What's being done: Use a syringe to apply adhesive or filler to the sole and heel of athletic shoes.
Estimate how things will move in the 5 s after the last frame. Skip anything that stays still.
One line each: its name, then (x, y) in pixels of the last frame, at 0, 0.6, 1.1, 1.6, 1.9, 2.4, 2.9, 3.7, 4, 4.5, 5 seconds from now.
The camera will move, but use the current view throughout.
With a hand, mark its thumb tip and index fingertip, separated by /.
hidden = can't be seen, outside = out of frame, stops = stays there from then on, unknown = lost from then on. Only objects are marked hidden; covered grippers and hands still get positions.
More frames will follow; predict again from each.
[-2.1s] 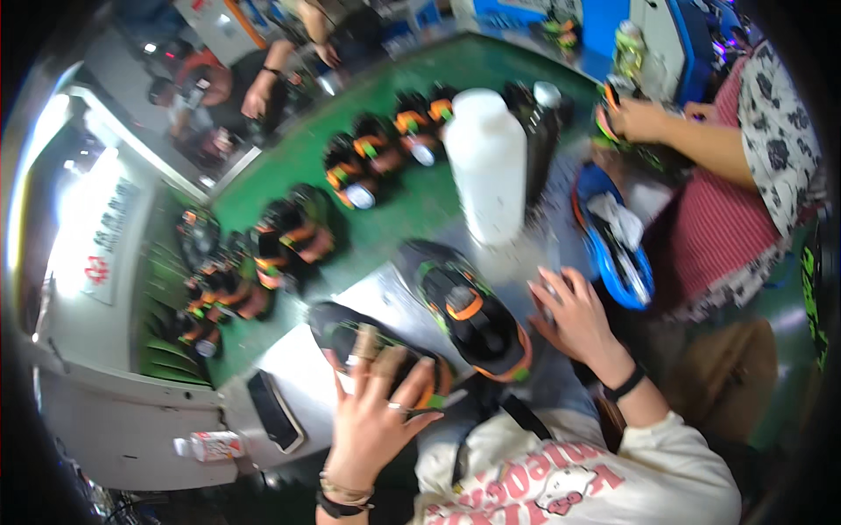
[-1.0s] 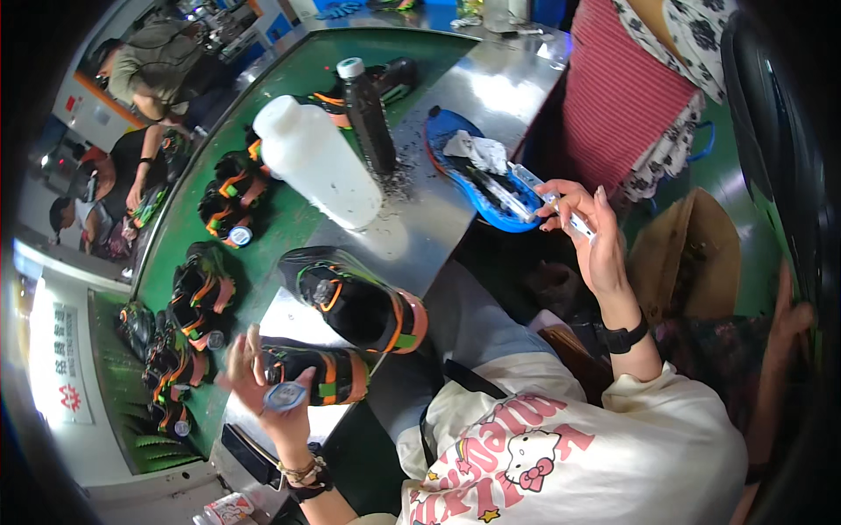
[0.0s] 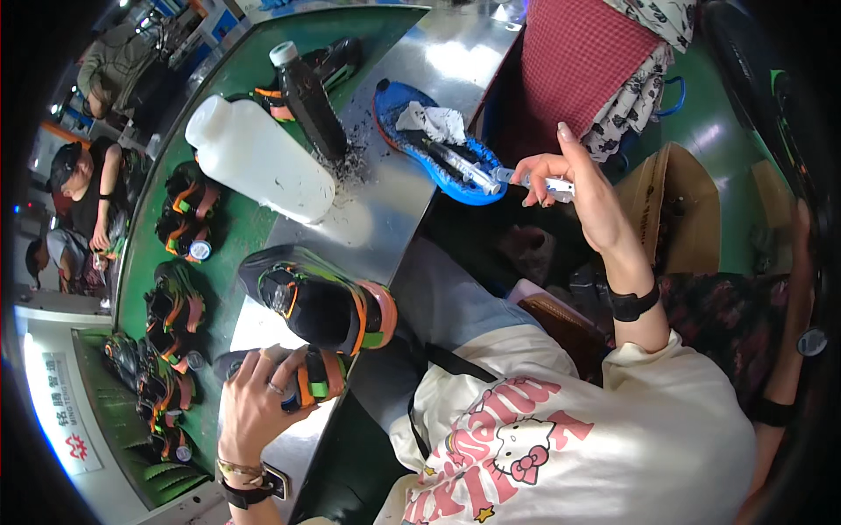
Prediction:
black, green and orange sneaker: (286, 375) (349, 407) (369, 409) (365, 399) (372, 404) (380, 413) (379, 410) (353, 410) (360, 405) (345, 407) (351, 407)
syringe of clear adhesive: (532, 182) (526, 180) (525, 186) (534, 170) (449, 271) (348, 388) (356, 384) (396, 375) (416, 380) (425, 392) (436, 399)
left hand: (306, 405)/(297, 354) (371, 400)/(311, 415) (406, 409)/(363, 426) (389, 420)/(383, 415) (400, 425)/(397, 413) (401, 426)/(404, 418) (408, 425)/(403, 423) (370, 423)/(338, 423) (388, 420)/(337, 420) (370, 415)/(317, 432) (367, 412)/(320, 425)
right hand: (568, 129)/(547, 200) (579, 145)/(551, 195) (560, 145)/(539, 198) (606, 116)/(576, 205) (444, 310)/(529, 348) (323, 412)/(355, 442) (308, 425)/(353, 440) (340, 403)/(419, 424) (374, 380)/(463, 415) (478, 387)/(496, 420) (499, 400)/(504, 422)

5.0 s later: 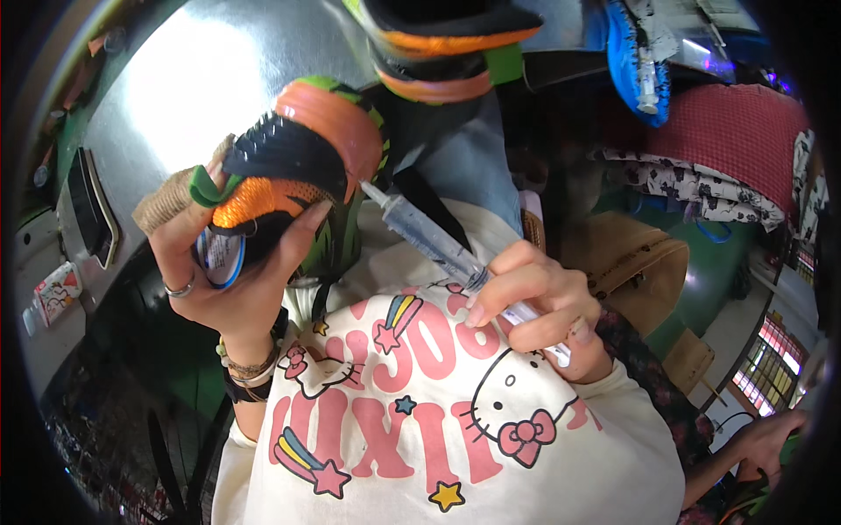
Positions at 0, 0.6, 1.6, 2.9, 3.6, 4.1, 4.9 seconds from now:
black, green and orange sneaker: (300, 177) (104, 88) (190, 83) (275, 159) (277, 169) (274, 188) (257, 182)
syringe of clear adhesive: (447, 256) (710, 166) (676, 129) (666, 155) (675, 158) (714, 169) (380, 188)
right hand: (583, 326)/(515, 349) (735, 266)/(671, 224) (724, 176)/(663, 170) (712, 175)/(641, 162) (722, 189)/(668, 178) (771, 278)/(717, 265) (616, 282)/(467, 329)

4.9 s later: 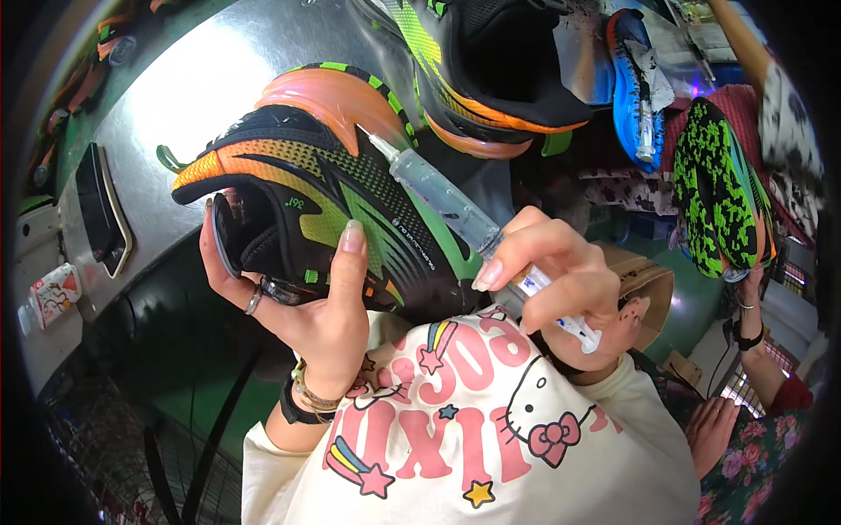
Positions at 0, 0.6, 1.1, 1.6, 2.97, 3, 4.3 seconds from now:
black, green and orange sneaker: (328, 197) (351, 218) (329, 197) (325, 202) (345, 210) (335, 202) (221, 152)
syringe of clear adhesive: (473, 226) (505, 288) (499, 287) (508, 309) (714, 309) (714, 296) (650, 163)
left hand: (348, 231)/(210, 212) (366, 247)/(225, 227) (330, 224)/(210, 207) (330, 220)/(210, 209) (280, 210)/(225, 168) (266, 203)/(216, 165) (217, 223)/(200, 149)
right hand: (642, 304)/(526, 339) (603, 367)/(558, 389) (611, 366)/(560, 396) (615, 378)/(566, 409) (706, 416)/(667, 405) (717, 408)/(681, 394) (632, 168)/(646, 136)

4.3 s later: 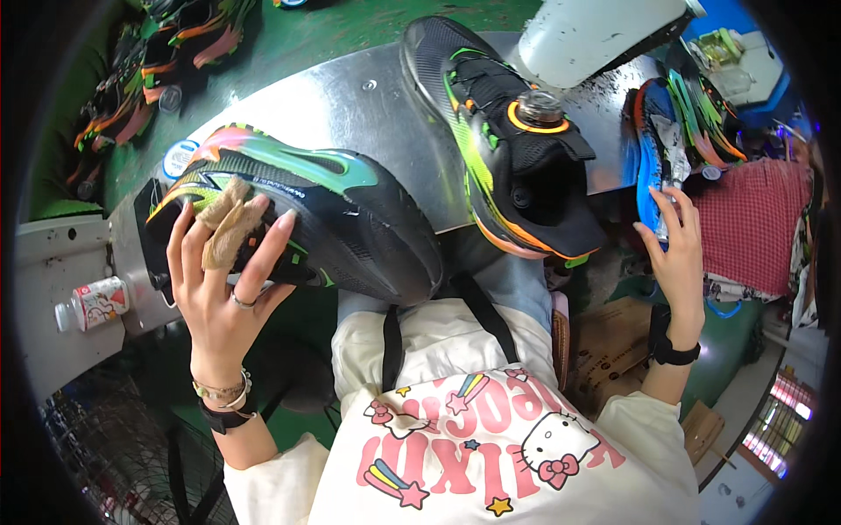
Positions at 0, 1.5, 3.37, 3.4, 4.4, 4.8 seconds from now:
black, green and orange sneaker: (302, 217) (321, 203) (351, 215) (353, 214) (322, 198) (277, 179)
syringe of black filler: hidden (534, 272) (540, 297) (543, 300) (748, 264) (677, 227)
left hand: (295, 273)/(287, 213) (316, 249)/(351, 196) (258, 268)/(287, 215) (257, 268)/(286, 215) (296, 224)/(339, 168) (236, 196)/(305, 147)
right hand: (645, 224)/(656, 192) (639, 418)/(525, 421) (603, 409)/(539, 414) (609, 401)/(542, 422) (767, 370)/(720, 350) (718, 261)/(681, 251)

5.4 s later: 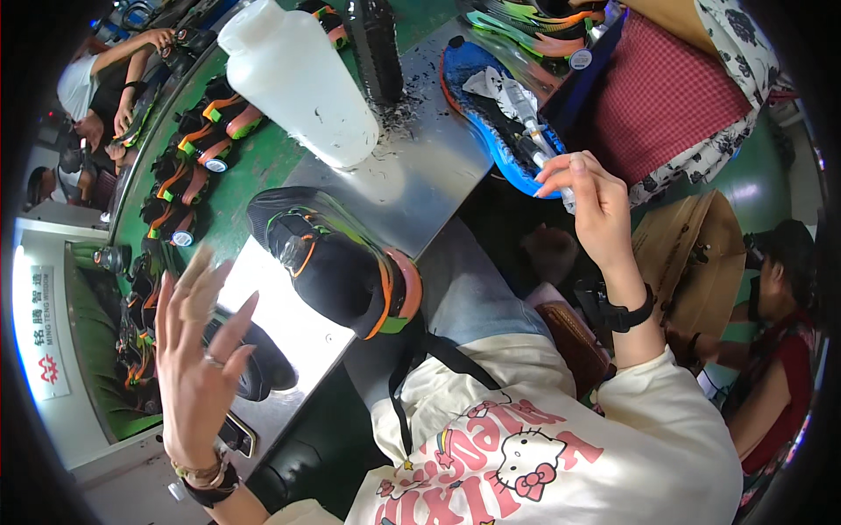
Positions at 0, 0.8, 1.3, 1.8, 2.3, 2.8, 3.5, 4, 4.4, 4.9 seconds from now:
black, green and orange sneaker: (335, 260) (329, 351) (356, 368) (348, 356) (352, 350) (348, 352) (336, 363) (327, 372) (335, 367) (321, 363)
syringe of clear adhesive: hidden hidden hidden (516, 156) (517, 154) (542, 111) (544, 144) (551, 189) (566, 173) (571, 164)
syringe of black filler: (545, 164) (531, 144) (522, 149) hidden hidden hidden hidden hidden (486, 143) (486, 143)
left hand: (227, 353)/(244, 292) (335, 349)/(236, 319) (364, 365)/(294, 343) (354, 364)/(303, 350) (353, 358)/(304, 343) (352, 370)/(274, 340) (354, 369)/(286, 353) (346, 389)/(277, 393) (364, 383)/(320, 385) (347, 378)/(319, 372)
right hand: (570, 160)/(548, 187) (526, 183)/(528, 139) (511, 192)/(514, 133) (504, 196)/(508, 137) (496, 196)/(498, 134) (524, 148)/(521, 141) (522, 156)/(529, 140) (558, 173)/(536, 182) (634, 143)/(573, 188) (627, 131)/(589, 183)

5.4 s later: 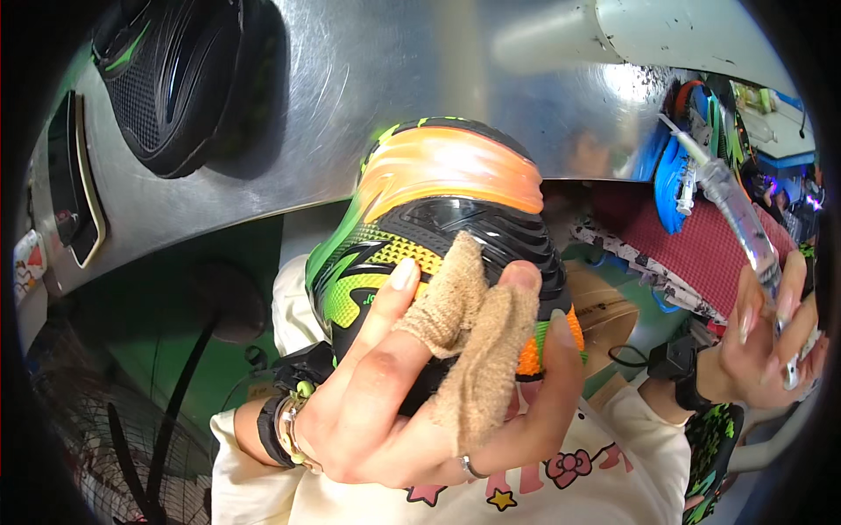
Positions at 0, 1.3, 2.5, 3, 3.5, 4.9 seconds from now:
black, green and orange sneaker: (440, 249) (398, 251) (273, 356) (366, 320) (457, 261) (465, 262)
syringe of clear adhesive: (749, 236) (698, 181) (553, 351) (595, 258) (603, 96) (536, 64)
left hand: (462, 326)/(542, 338) (442, 344)/(480, 309) (305, 387)/outside (418, 371)/(399, 411) (509, 321)/(560, 328) (553, 330)/(591, 332)

